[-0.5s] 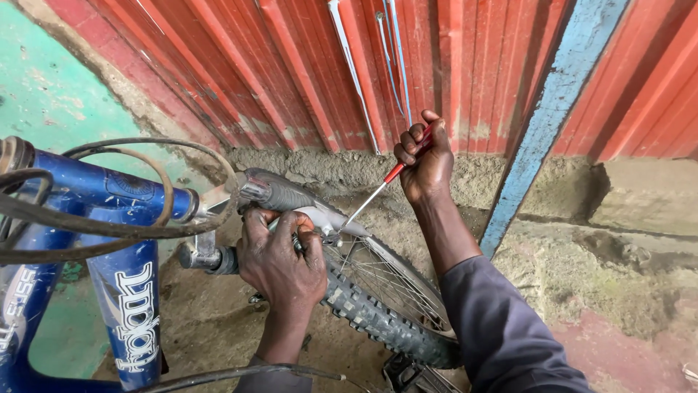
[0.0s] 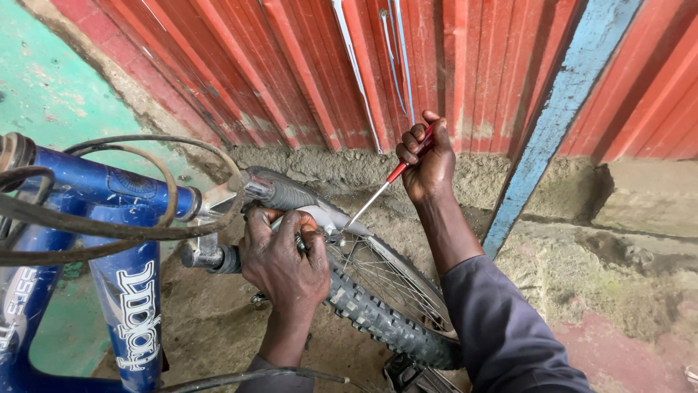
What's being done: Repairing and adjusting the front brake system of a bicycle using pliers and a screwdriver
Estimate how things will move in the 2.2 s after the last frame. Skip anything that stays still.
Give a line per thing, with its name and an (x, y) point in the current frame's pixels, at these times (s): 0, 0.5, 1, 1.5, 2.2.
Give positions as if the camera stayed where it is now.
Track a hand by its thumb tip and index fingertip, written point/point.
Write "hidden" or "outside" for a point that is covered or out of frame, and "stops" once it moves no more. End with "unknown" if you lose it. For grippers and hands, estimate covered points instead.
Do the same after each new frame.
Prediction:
right hand: (443, 120)/(427, 115) (442, 120)/(426, 116) (430, 119)/(414, 116) (427, 113)/(410, 112) (420, 107)/(402, 106)

